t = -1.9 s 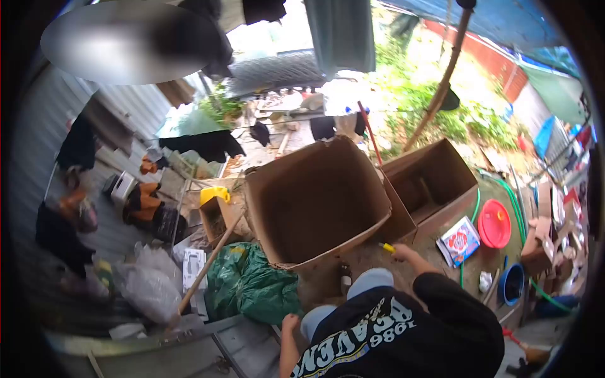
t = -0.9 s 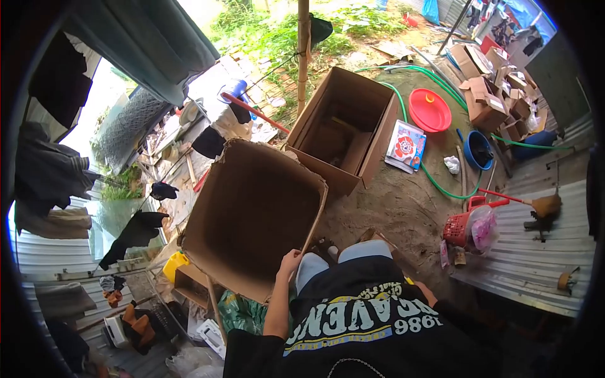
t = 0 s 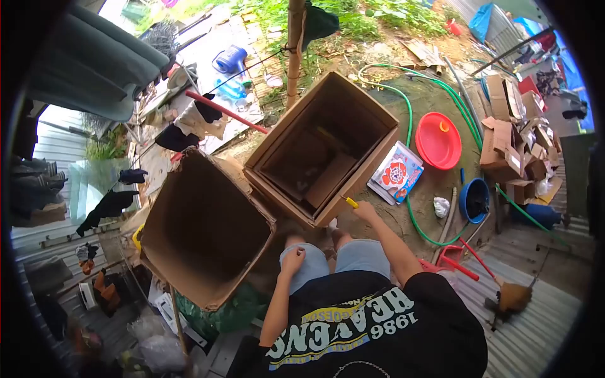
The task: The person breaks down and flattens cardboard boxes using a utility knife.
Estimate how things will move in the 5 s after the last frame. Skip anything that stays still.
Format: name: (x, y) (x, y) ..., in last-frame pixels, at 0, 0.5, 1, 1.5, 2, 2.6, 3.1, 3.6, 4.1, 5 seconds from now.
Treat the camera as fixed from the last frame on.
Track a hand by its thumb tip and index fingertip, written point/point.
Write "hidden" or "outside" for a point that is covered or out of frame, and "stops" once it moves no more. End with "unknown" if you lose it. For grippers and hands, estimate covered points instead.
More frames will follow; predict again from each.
yellow utility knife: (351, 202) (350, 162) (352, 154) (350, 150) (385, 123) (345, 177) (333, 204) (332, 203) (338, 204) (329, 206)
cardboard box with red logo and white labels: (312, 165) (312, 165) (309, 167) (311, 166) (307, 147) (248, 253) (252, 269) (245, 267) (254, 270) (256, 279)
torn flat cardboard sheet: hidden hidden hidden hidden (248, 216) (248, 216) (248, 216) (248, 216) (251, 212) (351, 316)
left hand: (304, 253)/(302, 251) (316, 250)/(315, 251) (295, 186)/(285, 190) (290, 191)/(288, 190) (280, 203)/(281, 205) (242, 340)/(240, 335) (371, 284)/(377, 280) (334, 279)/(338, 277) (261, 204)/(241, 207) (367, 327)/(365, 327)
right hand: (352, 210)/(354, 208) (356, 164)/(357, 163) (356, 154)/(358, 152) (352, 157)/(355, 156) (383, 133)/(386, 135) (340, 195)/(342, 192) (331, 218)/(338, 218) (330, 218)/(335, 216) (337, 220)/(343, 217) (335, 217)/(340, 212)

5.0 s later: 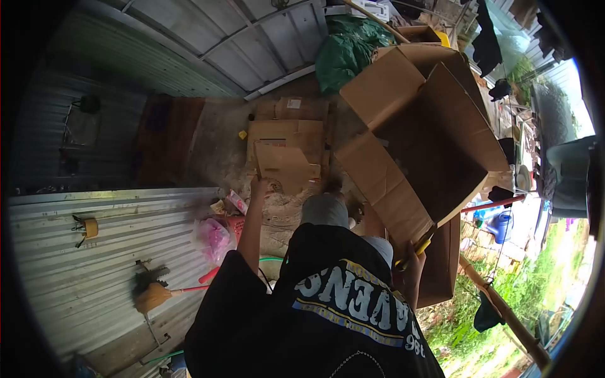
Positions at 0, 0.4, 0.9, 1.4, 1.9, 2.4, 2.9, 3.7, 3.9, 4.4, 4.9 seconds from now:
yellow utility knife: (423, 245) (423, 243) (435, 190) (395, 165) (424, 159) (409, 141) (408, 177) (377, 103) (297, 81) (235, 109) (287, 87)
torn flat cardboard sheet: (282, 166) (277, 146) (303, 92) (251, 45) (283, 65) (264, 99) (272, 101) (264, 151) (262, 145) (267, 128) (254, 139)
narrow cardboard scrap with tape: hidden hidden hidden hidden hidden hidden hidden (365, 89) (288, 96) (229, 119) (237, 138)
left hand: (269, 177)/(265, 173) (252, 155)/(252, 153) (266, 96)/(263, 95) (235, 77)/(217, 68) (263, 68)/(248, 66) (238, 104)/(224, 105) (248, 104)/(236, 106) (205, 166)/(211, 161) (212, 170)/(215, 164) (232, 165)/(230, 156) (222, 174)/(221, 168)
right hand: (411, 242)/(410, 247) (412, 241)/(412, 248) (435, 198)/(437, 197) (394, 168)/(396, 163) (415, 156)/(416, 161) (406, 147)/(420, 146) (413, 185)/(413, 186) (368, 109)/(370, 101) (285, 96)/(286, 101) (235, 126)/(244, 106) (283, 96)/(289, 86)

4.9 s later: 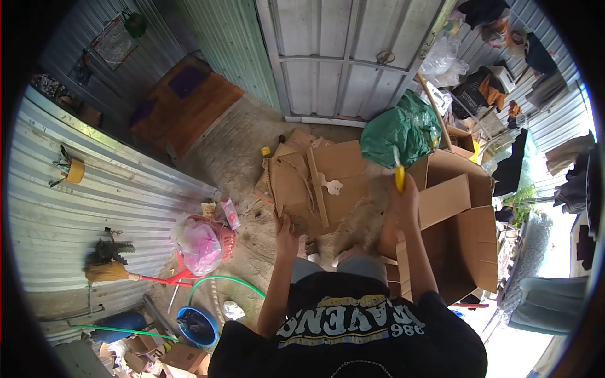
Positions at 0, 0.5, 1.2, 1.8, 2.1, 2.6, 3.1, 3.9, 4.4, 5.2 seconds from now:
yellow utility knife: (399, 177) (429, 202) (456, 233) (455, 262) (454, 277) (451, 301) (446, 315) (477, 331) (482, 301) (470, 289)
cardboard box with red logo and white labels: (446, 241) (447, 242) (443, 258) (443, 257) (444, 261) (442, 262) (435, 250) (484, 245) (465, 240) (465, 238)
torn flat cardboard sheet: (317, 187) (298, 197) (274, 174) (294, 170) (304, 179) stops
narrow cardboard scrap with tape: (318, 187) (295, 191) (279, 169) hidden hidden hidden hidden hidden hidden hidden
left hand: (285, 216)/(283, 206) (274, 210)/(272, 206) (261, 179)/(259, 177) (298, 181)/(299, 173) (317, 195)/(318, 187) (336, 202)/(339, 198) (428, 298)/(439, 289) (494, 221)/(498, 211) (470, 197)/(469, 205) (474, 223)/(471, 215)
right hand: (392, 183)/(400, 176) (421, 199)/(420, 196) (462, 215)/(467, 215) (450, 216)/(452, 220) (457, 224)/(457, 230) (446, 295)/(451, 294) (441, 309)/(443, 320) (481, 325)/(478, 322) (487, 296)/(485, 292) (467, 279)/(472, 281)

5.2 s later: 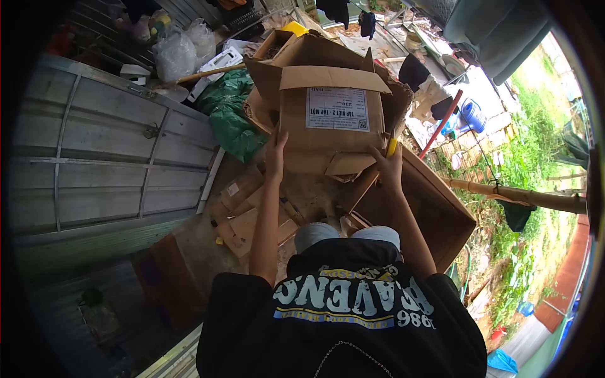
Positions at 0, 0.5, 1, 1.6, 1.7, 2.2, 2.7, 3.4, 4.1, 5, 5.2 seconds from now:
yellow utility knife: (391, 147) (427, 186) (349, 194) (346, 190) (345, 190) (413, 189) (454, 178) (453, 178) (380, 123) (356, 140) (374, 198)
cardboard box with red logo and white labels: (331, 118) (364, 134) (370, 142) (367, 139) (368, 139) (366, 139) (373, 142) (369, 138) (382, 169) (374, 160) (361, 155)
left hand: (284, 130)/(282, 123) (321, 162)/(315, 153) (332, 174)/(319, 151) (333, 168)/(320, 151) (333, 167)/(319, 151) (330, 164)/(322, 150) (334, 170)/(329, 156) (357, 194)/(357, 191) (352, 109)/(347, 107) (319, 118)/(319, 117) (299, 114)/(299, 114)
right hand: (372, 150)/(384, 139) (411, 186)/(424, 176) (363, 199)/(360, 191) (362, 196)/(356, 186) (360, 196)/(354, 186) (398, 194)/(398, 190) (441, 190)/(441, 188) (445, 181)/(440, 173) (383, 134)/(388, 128) (361, 148)/(363, 141) (381, 210)/(382, 201)

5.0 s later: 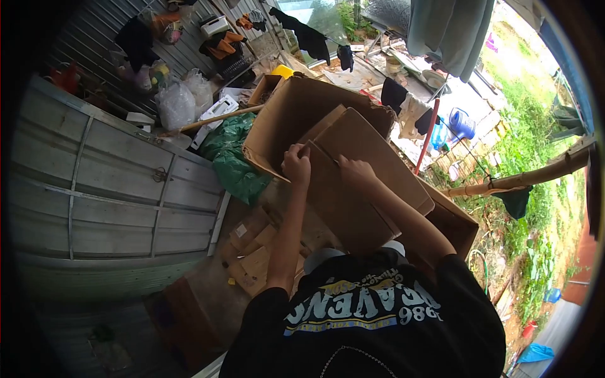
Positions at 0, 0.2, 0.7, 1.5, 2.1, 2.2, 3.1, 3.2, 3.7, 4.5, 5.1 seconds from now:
yellow utility knife: (338, 163) (363, 212) (408, 181) (409, 135) (391, 184) (384, 178) (413, 180) (430, 178) (399, 175) (355, 183) (387, 170)
cardboard box with red logo and white labels: (359, 180) (348, 177) (341, 180) (359, 163) (356, 164) (354, 165) (350, 158) (349, 160) (365, 166) (339, 167) (313, 164)
left hand: (305, 149)/(305, 149) (288, 148)/(288, 148) (288, 151)/(284, 145) (363, 185)/(364, 179) (331, 213)/(327, 213) (335, 205)/(331, 208) (375, 150)/(373, 145) (375, 153)/(374, 149) (362, 128)/(359, 131) (333, 227)/(328, 217) (280, 190)/(277, 188)
right hand: (344, 169)/(345, 163) (372, 223)/(371, 214) (392, 185)/(408, 173) (398, 137)/(408, 134) (380, 188)/(393, 179) (374, 181)/(390, 171) (400, 178)/(414, 179) (420, 173)/(431, 179) (387, 181)/(400, 163) (350, 169)/(349, 172) (379, 172)/(381, 173)

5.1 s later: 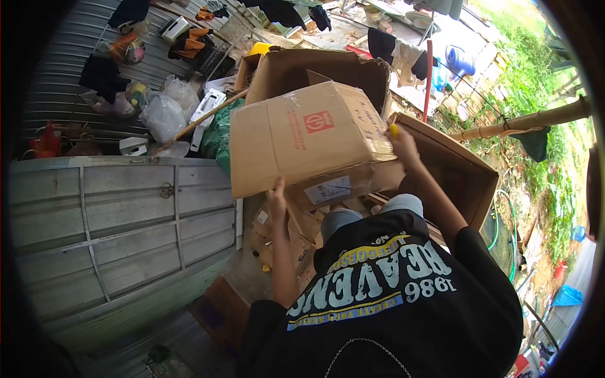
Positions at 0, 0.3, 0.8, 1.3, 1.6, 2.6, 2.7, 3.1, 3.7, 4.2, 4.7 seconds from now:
yellow utility knife: (393, 130) (400, 161) (351, 180) (378, 154) (423, 122) (309, 114) (299, 119) (298, 134) (358, 177) (423, 169) (412, 196)
cardboard box with red logo and white labels: (312, 142) (299, 156) (268, 182) (287, 165) (295, 164) (307, 176) (302, 180) (312, 198) (338, 196) (334, 203) (313, 223)
left hand: (283, 179)/(281, 175) (245, 194)/(256, 188) (194, 244)/(203, 232) (229, 216)/(234, 212) (283, 217)/(282, 214) (234, 135)/(238, 125) (228, 142)/(228, 130) (252, 184)/(250, 159) (315, 202)/(302, 201) (307, 249)/(317, 244) (292, 268)/(289, 261)
right hand: (385, 134)/(387, 134) (389, 159)/(383, 160) (338, 178)/(335, 180) (365, 157)/(365, 157) (406, 124)/(407, 123) (310, 132)/(312, 123) (302, 136)/(304, 127) (295, 144)/(303, 138) (353, 177)/(353, 171) (409, 177)/(419, 172) (401, 199)/(408, 203)

